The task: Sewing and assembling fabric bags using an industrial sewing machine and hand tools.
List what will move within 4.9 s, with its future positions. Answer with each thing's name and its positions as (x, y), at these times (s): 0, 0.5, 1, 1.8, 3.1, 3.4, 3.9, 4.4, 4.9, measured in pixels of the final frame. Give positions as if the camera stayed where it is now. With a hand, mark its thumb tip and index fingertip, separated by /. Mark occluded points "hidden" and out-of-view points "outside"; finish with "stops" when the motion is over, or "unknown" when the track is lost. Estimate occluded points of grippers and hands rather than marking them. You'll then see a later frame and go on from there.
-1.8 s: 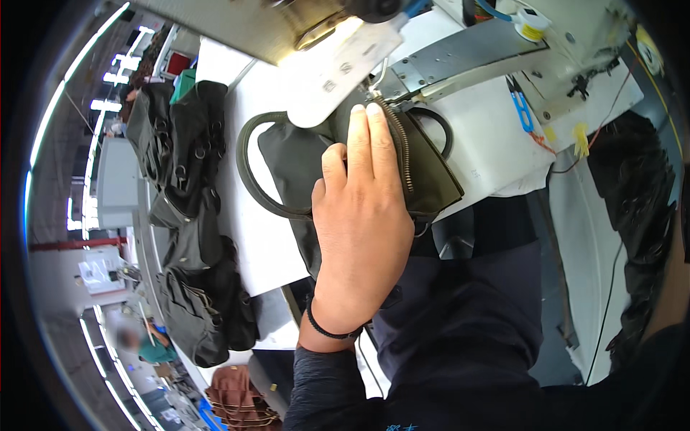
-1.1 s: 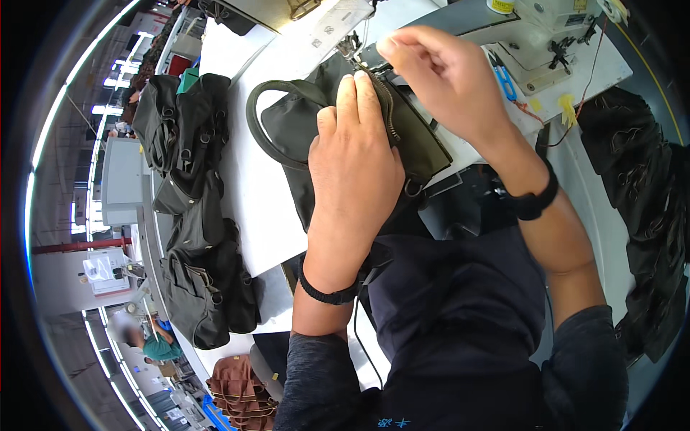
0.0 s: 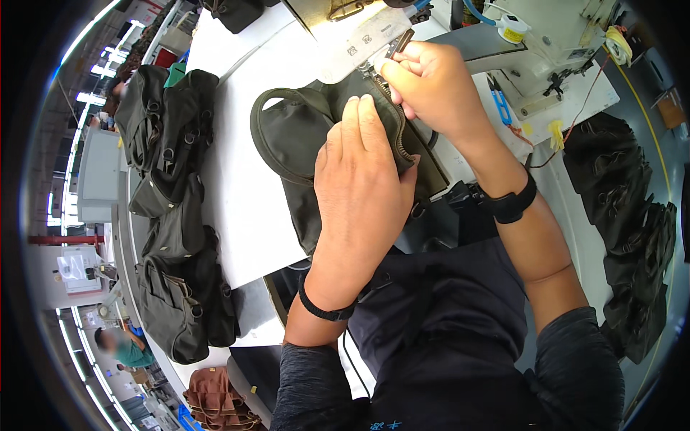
olive green zippered fabric bag: (345, 162) (356, 163) (366, 168) (348, 168) (351, 178) (351, 174) (349, 170) (344, 165) (350, 170)
left hand: (406, 159)/(372, 97) (379, 158)/(382, 134) (400, 186)/(397, 163) (393, 196)/(401, 193) (401, 189)/(408, 189) (400, 189)/(407, 188) (400, 191)/(406, 193) (405, 191)/(408, 193) (381, 147)/(353, 106)
right hand: (383, 66)/(392, 81) (392, 122)/(391, 136) (413, 151)/(412, 167) (407, 179)/(414, 203) (434, 168)/(433, 196) (418, 166)/(425, 193) (419, 165)/(429, 195) (413, 168)/(417, 192) (409, 170)/(411, 201)

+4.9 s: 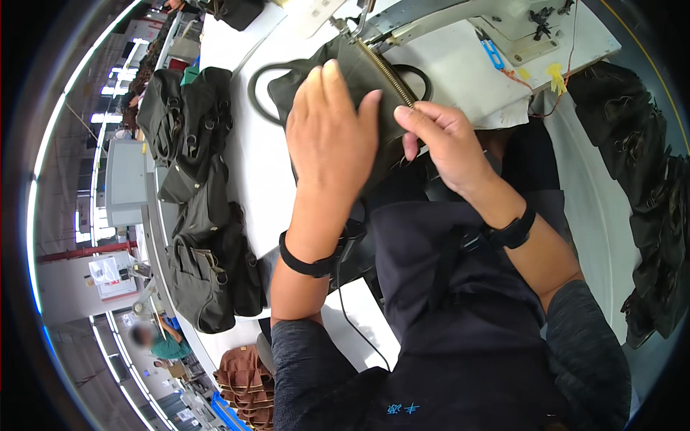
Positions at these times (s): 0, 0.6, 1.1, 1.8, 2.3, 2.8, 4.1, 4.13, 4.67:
olive green zippered fabric bag: (345, 119) (344, 110) (341, 108) (334, 100) (331, 99) (321, 91) (314, 87) (314, 87) (305, 75)
left hand: (372, 96)/(340, 64) (383, 100)/(367, 65) (383, 98)/(365, 59) (381, 95)/(363, 58) (378, 90)/(363, 55) (368, 85)/(358, 57) (359, 82)/(358, 70) (359, 81)/(359, 71) (354, 69)/(353, 57)
right hand: (399, 112)/(407, 142) (402, 117)/(413, 148) (407, 115)/(419, 143) (400, 97)/(406, 123) (395, 89)/(401, 113) (379, 73)/(379, 95) (372, 63)/(370, 80) (372, 63)/(371, 80) (366, 50)/(363, 66)

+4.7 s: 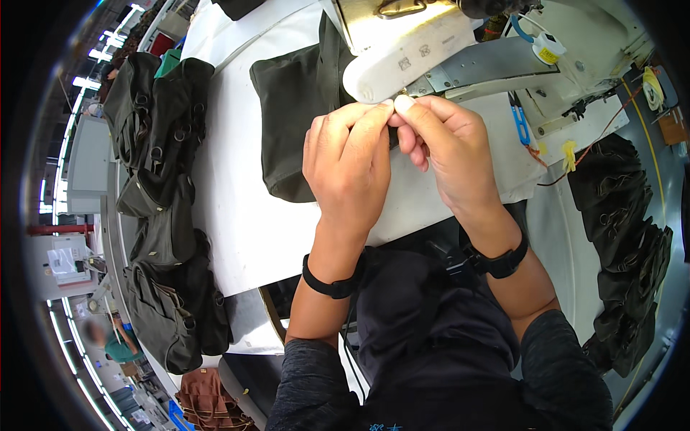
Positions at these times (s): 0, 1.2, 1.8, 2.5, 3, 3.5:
olive green zippered fabric bag: (318, 116) (324, 122) (317, 123) (333, 127) (340, 178) (375, 204)
left hand: (380, 120)/(387, 109) (378, 104)/(382, 97) (380, 102)/(384, 96) (363, 74)/(357, 62) (376, 94)/(358, 86) (376, 98)/(363, 107)
right hand: (406, 104)/(395, 123) (411, 73)/(410, 92) (413, 71)/(406, 81) (414, 67)/(416, 94) (409, 71)/(406, 90) (445, 127)/(437, 120)

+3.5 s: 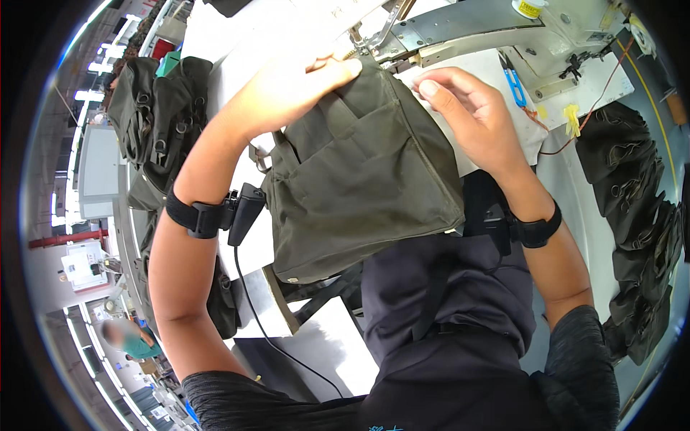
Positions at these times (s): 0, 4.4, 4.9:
olive green zippered fabric bag: (361, 172) (365, 182) (377, 179)
left hand: (351, 68)/(343, 79) (340, 68)/(352, 68) (330, 77)/(334, 79)

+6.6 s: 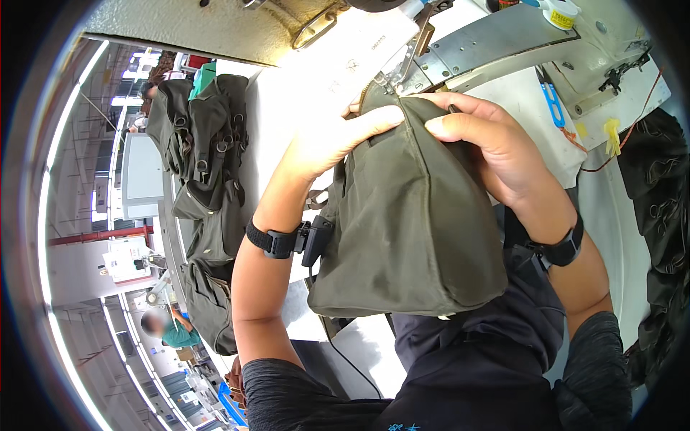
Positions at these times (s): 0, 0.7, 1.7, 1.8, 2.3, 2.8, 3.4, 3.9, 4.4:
olive green zippered fabric bag: (404, 210) (424, 197) (421, 197) (419, 198) (418, 192) (416, 199) (337, 161) (327, 139) (342, 139)
left hand: (397, 112)/(392, 106) (400, 108)/(403, 62) (396, 101)/(397, 71) (391, 102)/(391, 61) (394, 102)/(374, 84) (389, 106)/(368, 104) (401, 261)/(401, 193) (402, 185)/(381, 117) (405, 172)/(401, 112)
right hand: (435, 119)/(409, 110) (444, 86)/(434, 54) (419, 80)/(426, 74) (417, 83)/(425, 76) (418, 80)/(422, 75) (406, 68)/(408, 56) (425, 118)/(431, 113) (412, 118)/(399, 129) (423, 125)/(408, 139)

